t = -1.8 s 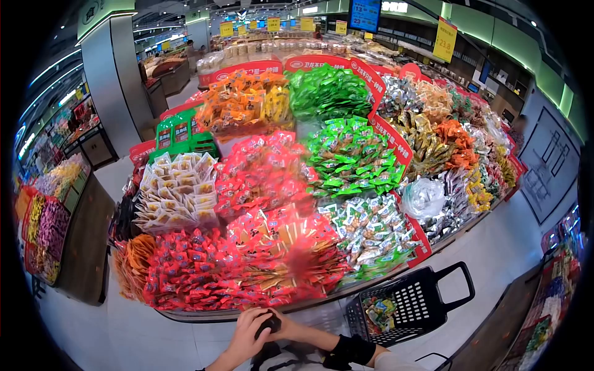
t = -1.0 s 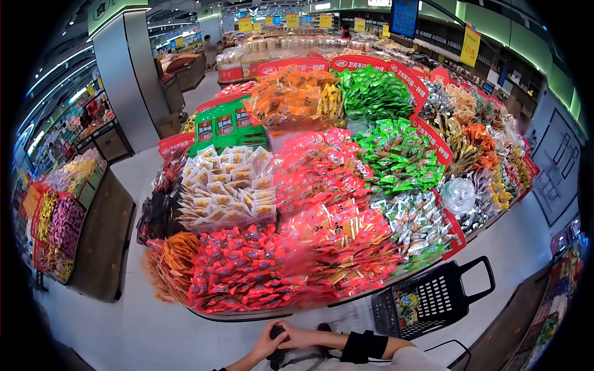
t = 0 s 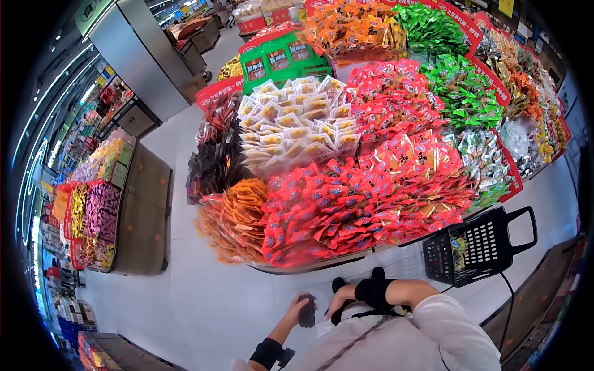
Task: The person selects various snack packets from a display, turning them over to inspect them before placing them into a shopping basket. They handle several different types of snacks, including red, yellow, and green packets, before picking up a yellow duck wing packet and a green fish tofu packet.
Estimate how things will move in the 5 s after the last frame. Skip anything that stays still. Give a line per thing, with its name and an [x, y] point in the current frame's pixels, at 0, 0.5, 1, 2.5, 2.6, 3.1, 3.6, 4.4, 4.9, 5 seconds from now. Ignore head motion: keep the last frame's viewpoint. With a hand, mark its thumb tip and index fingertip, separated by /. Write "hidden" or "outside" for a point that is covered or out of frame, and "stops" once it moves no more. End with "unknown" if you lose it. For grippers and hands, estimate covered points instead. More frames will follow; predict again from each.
small black handheld device: [306, 311] [307, 316] [312, 323] [324, 339] [323, 337] [326, 331] [329, 326] hidden hidden hidden
left hand: [307, 299]/[310, 295] [312, 304]/[313, 300] [317, 314]/[317, 309] [329, 336]/[325, 325] [329, 333]/[326, 321] [339, 320]/[330, 315] [333, 340]/[331, 314] [331, 320]/[336, 314] [309, 313]/[316, 314] [307, 315]/[311, 316]
right hand: [328, 319]/[333, 317] [322, 330]/[321, 327] [322, 324]/[321, 318] [339, 310]/[334, 311] [337, 310]/[331, 312] [333, 309]/[329, 311] [336, 310]/[331, 311] [337, 316]/[328, 316] [312, 298]/[309, 296] [308, 297]/[306, 295]

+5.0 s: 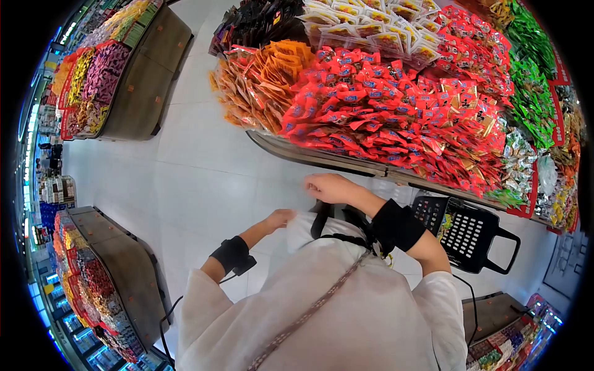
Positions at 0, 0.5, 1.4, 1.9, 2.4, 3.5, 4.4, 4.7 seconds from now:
left hand: [295, 213]/[298, 216] [294, 145]/[293, 134] [316, 126]/[309, 105] [309, 117]/[302, 92] [208, 128]/[207, 110] [199, 51]/[204, 41] outside outside
right hand: [313, 192]/[311, 189] [355, 162]/[350, 157] [402, 134]/[400, 127] [357, 113]/[353, 107] [246, 106]/[245, 100] [234, 63]/[238, 56] [219, 32]/[223, 29] [213, 26]/[216, 22]

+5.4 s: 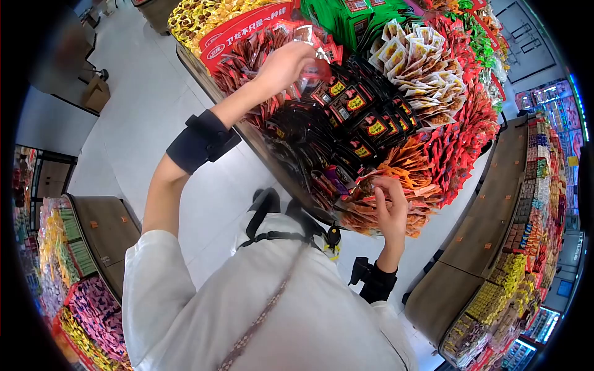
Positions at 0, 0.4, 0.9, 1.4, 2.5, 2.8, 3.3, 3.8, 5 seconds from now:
small red snack packet: [314, 71] [325, 66] [302, 110] [285, 96] [251, 82] [256, 85] [259, 83] [258, 83] hidden
left hand: [309, 63]/[311, 58] [315, 58]/[314, 62] [285, 108]/[287, 102] [255, 94]/[261, 88] [243, 86]/[246, 83] [243, 85]/[250, 79] [247, 80]/[254, 71] [246, 82]/[253, 77] [264, 44]/[267, 41]
right hand: [379, 189]/[378, 182] [365, 162]/[362, 156] [300, 121]/[306, 114] [282, 101]/[286, 100] [253, 93]/[257, 86] [262, 95]/[265, 91] [262, 87]/[265, 90] [262, 89]/[264, 92] [276, 87]/[280, 79]

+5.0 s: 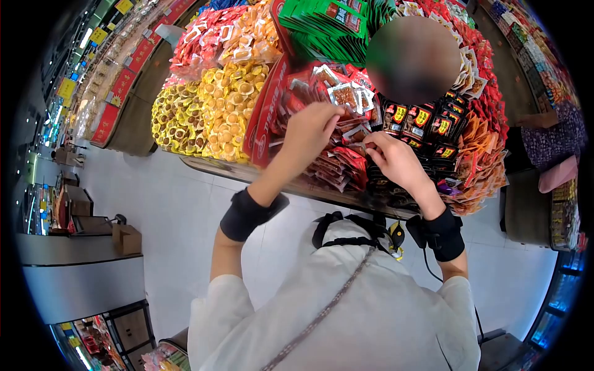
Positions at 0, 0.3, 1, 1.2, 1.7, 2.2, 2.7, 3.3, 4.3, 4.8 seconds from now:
small red snack packet: hidden hidden [350, 139] [343, 148] [341, 171] [353, 138] [332, 156] hidden hidden hidden
left hand: [337, 117]/[339, 112] [340, 97]/[343, 79] [334, 150]/[333, 156] [328, 159]/[327, 165] [331, 190]/[337, 187] [311, 165]/[312, 157] [311, 168]/[313, 161] [311, 169]/[315, 159] [317, 168]/[321, 162] [316, 147]/[315, 133]
right hand: [372, 151]/[370, 142] [380, 153]/[379, 140] [383, 143]/[381, 136] [376, 142]/[376, 137] [347, 176]/[341, 167] [361, 143]/[367, 140] [343, 167]/[345, 160] [332, 163]/[331, 160] [317, 81]/[320, 76] [339, 63]/[347, 69]

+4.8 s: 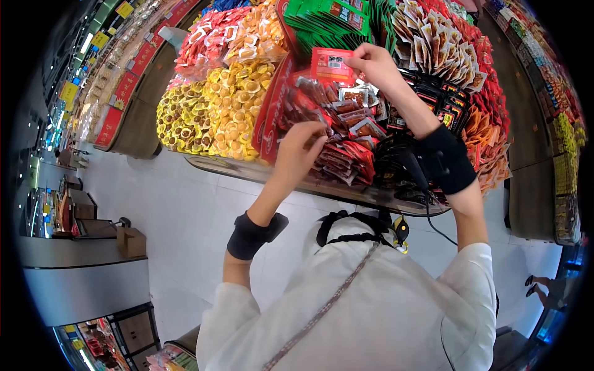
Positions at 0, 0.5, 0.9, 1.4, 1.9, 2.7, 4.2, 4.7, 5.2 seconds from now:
small red snack packet: [333, 66] [348, 110] [353, 132] [364, 154] [390, 122] [398, 102] [344, 117] [317, 109] hidden
left hand: [325, 140]/[324, 126] [337, 113]/[336, 100] [347, 132]/[344, 122] [363, 154]/[355, 149] [351, 146]/[346, 131] [326, 136]/[325, 124] [322, 141]/[321, 130] [322, 140]/[323, 128] [310, 140]/[311, 128]
right hand: [345, 59]/[353, 64] [368, 105]/[365, 102] [364, 130]/[365, 128] [373, 154]/[379, 153] [401, 126]/[405, 126] [409, 108]/[412, 108] [353, 117]/[360, 114] [323, 115]/[326, 111] [306, 98]/[314, 96]

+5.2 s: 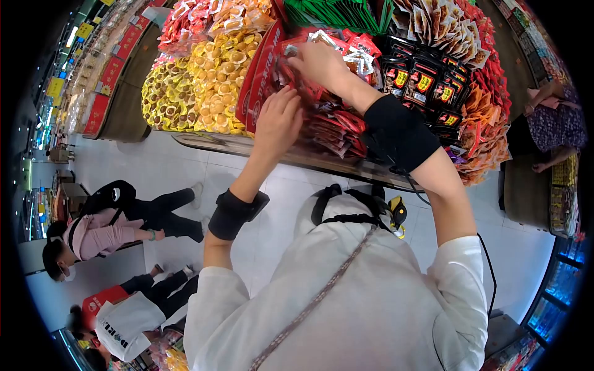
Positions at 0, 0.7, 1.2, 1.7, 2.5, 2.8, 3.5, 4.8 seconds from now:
small red snack packet: hidden [305, 82] [314, 104] [320, 102] [324, 112] [327, 119] [308, 81] [312, 93]
left hand: [298, 109]/[299, 96] [272, 88]/[271, 81] [310, 101]/[306, 97] [311, 101]/[307, 99] [318, 126]/[323, 125] [318, 131]/[323, 131] [294, 102]/[284, 94] [301, 114]/[289, 83]
right hand: [294, 64]/[304, 62] [319, 70]/[323, 70] [329, 85]/[327, 82] [336, 96]/[335, 96] [335, 116]/[333, 125] [333, 123]/[326, 132] [316, 89]/[328, 86] [326, 119]/[324, 106]

